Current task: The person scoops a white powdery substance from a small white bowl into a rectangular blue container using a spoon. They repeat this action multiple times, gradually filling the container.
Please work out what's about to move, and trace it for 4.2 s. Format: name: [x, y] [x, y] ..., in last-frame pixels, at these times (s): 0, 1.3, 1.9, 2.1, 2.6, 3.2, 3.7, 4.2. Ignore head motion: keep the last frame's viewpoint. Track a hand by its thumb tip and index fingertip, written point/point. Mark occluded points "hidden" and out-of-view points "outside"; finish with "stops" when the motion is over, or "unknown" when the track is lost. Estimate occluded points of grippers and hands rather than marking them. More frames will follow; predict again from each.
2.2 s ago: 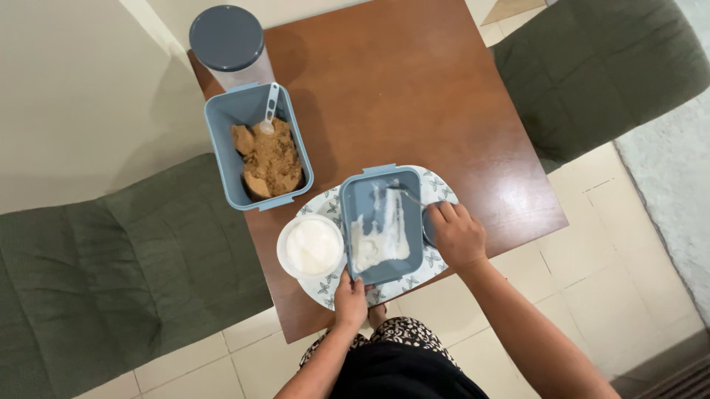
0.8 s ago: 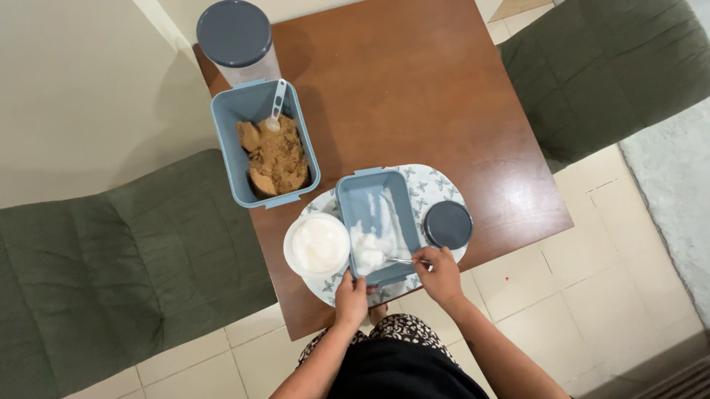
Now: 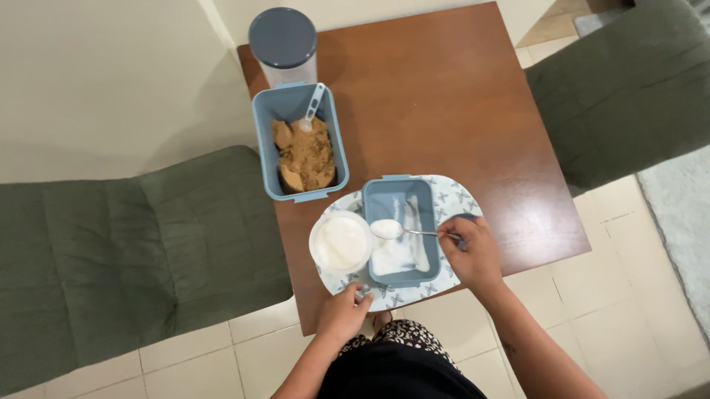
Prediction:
metal spoon: [413, 232] [425, 243] [406, 257] [410, 262] [432, 253] [413, 232] [363, 224] [357, 242]
left hand: [371, 296]/[362, 288] [376, 281]/[371, 286] [376, 281]/[373, 284] [375, 283]/[372, 285] [372, 286]/[360, 269] [381, 301]/[382, 292] [343, 281]/[304, 251] [364, 274]/[310, 228]
right hand: [441, 236]/[441, 232] [443, 257]/[443, 255] [425, 257]/[423, 257] [425, 262]/[426, 263] [454, 257]/[453, 255] [444, 234]/[441, 230] [387, 235]/[375, 229] [383, 245]/[371, 244]

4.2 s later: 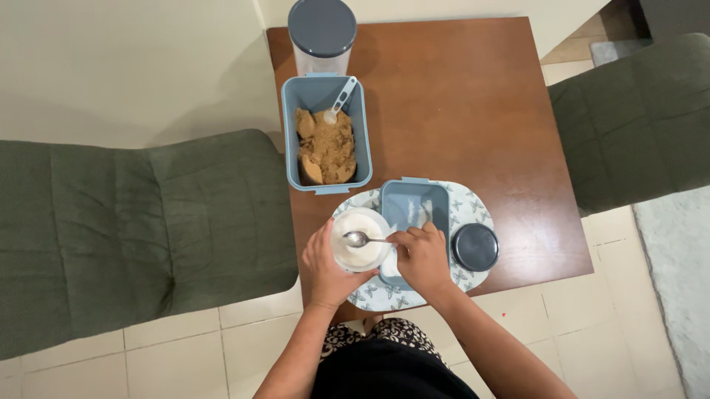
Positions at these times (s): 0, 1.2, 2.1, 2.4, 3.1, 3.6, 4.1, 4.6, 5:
metal spoon: [375, 239] [369, 250] [373, 243] [372, 246] [369, 248] [369, 261] [374, 247] [382, 243] [381, 234]
right hand: [401, 246]/[389, 243] [385, 266]/[379, 258] [390, 262]/[385, 254] [392, 263]/[384, 255] [392, 265]/[380, 255] [387, 273]/[381, 266] [397, 258]/[383, 250] [407, 243]/[393, 242] [405, 247]/[395, 243]

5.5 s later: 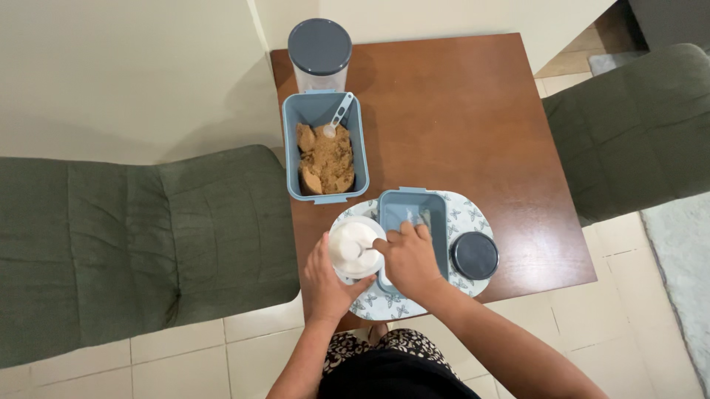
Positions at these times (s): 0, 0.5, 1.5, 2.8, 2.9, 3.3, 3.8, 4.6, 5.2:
metal spoon: [368, 248] [365, 250] [364, 269] [412, 238] [432, 235] [433, 230] [433, 269] [455, 262] [456, 261]
shallow blue rectangular container: [412, 241] [412, 241] [412, 241] [406, 244] [406, 243] [416, 238] [416, 245] [430, 233] [425, 235]
left hand: [374, 277]/[325, 233] [370, 289]/[327, 266] [360, 293]/[351, 289] [381, 278]/[370, 269] [376, 274]/[371, 273] [390, 278]/[381, 260] [395, 301]/[380, 267] [406, 292]/[390, 254] [399, 293]/[385, 255]
right hand: [390, 254]/[379, 250] [388, 260]/[374, 253] [388, 275]/[381, 272] [438, 242]/[434, 235] [457, 242]/[453, 236] [451, 237]/[447, 237] [457, 272]/[448, 269] [473, 264]/[471, 263] [480, 263]/[474, 262]

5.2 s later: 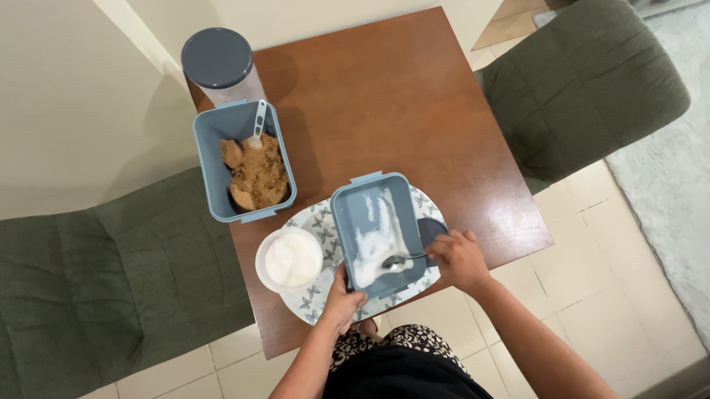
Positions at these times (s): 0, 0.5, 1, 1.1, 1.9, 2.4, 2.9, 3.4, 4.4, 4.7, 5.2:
metal spoon: [412, 257] [410, 249] [416, 252] [414, 255] [394, 231] [381, 199] [411, 185] [412, 214] [409, 214] [363, 201] [318, 228]
shallow blue rectangular container: [378, 235] [371, 233] [370, 233] [368, 232] [363, 239] [366, 236] [374, 216] [375, 208] [386, 197] [315, 176] [260, 197]
left hand: [363, 297]/[348, 259] [362, 293]/[344, 260] [362, 292]/[343, 258] [363, 291]/[343, 257] [350, 290]/[342, 266] [366, 284]/[372, 285] [369, 267]/[373, 264] [374, 262]/[379, 260] [361, 264]/[363, 271] [302, 250]/[309, 248] [273, 264]/[279, 272]
right hand: [435, 256]/[429, 256] [433, 249]/[431, 250] [439, 261]/[433, 256] [436, 263]/[430, 258] [415, 244]/[407, 236] [402, 218]/[396, 210] [445, 209]/[433, 192] [445, 235]/[427, 219] [441, 229]/[435, 226] [387, 212]/[388, 213] [338, 222]/[335, 223]

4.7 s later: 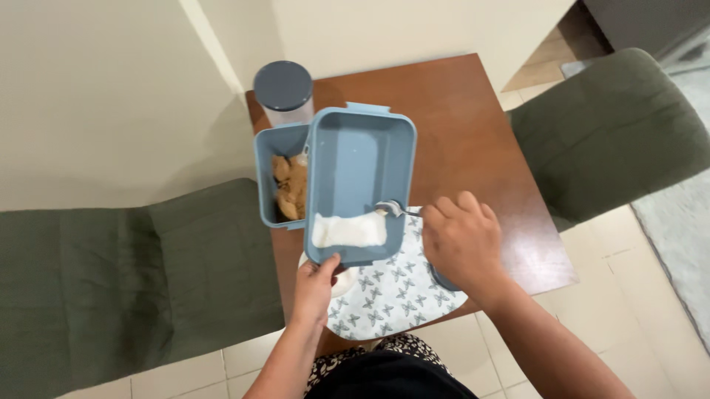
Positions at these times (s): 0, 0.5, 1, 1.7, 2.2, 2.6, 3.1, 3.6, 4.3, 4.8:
metal spoon: [406, 211] [358, 233] [347, 245] [343, 243] [366, 255] [361, 261] [366, 235] [350, 236] [326, 247] [356, 246]
shallow blue rectangular container: [359, 185] [312, 200] [310, 204] [314, 202] [292, 197] [281, 193] [292, 196] [304, 200] [317, 198] [283, 192]
left hand: [336, 255]/[341, 254] [305, 267]/[310, 274] [307, 273]/[314, 274] [307, 272]/[315, 270] [293, 265]/[299, 266] [285, 261]/[291, 262] [292, 264]/[298, 265] [300, 267]/[307, 267] [307, 269]/[314, 266] [285, 263]/[291, 262]
right hand: [428, 222]/[429, 223] [377, 229]/[374, 229] [364, 244]/[366, 240] [367, 246]/[371, 242] [392, 257]/[397, 254] [389, 272]/[383, 270] [392, 241]/[396, 243] [369, 235]/[371, 234] [347, 246]/[351, 243] [382, 247]/[388, 244]

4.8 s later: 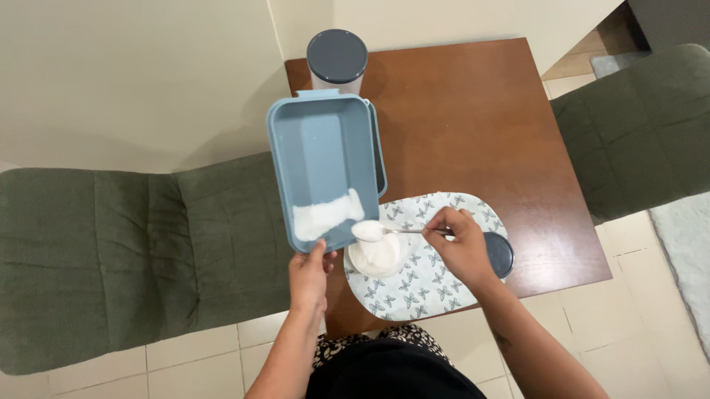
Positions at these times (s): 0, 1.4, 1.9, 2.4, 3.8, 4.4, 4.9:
metal spoon: [399, 231] [395, 256] [389, 249] [383, 240] [365, 211] [370, 209] [376, 202]
shallow blue rectangular container: [324, 171] [317, 173] [317, 173] [317, 173] [377, 189] [379, 188] [374, 184]
right hand: [426, 233]/[432, 231] [413, 255]/[413, 257] [409, 246]/[409, 247] [403, 240]/[405, 241] [397, 204]/[385, 207] [399, 202]/[386, 204] [408, 197]/[395, 198]

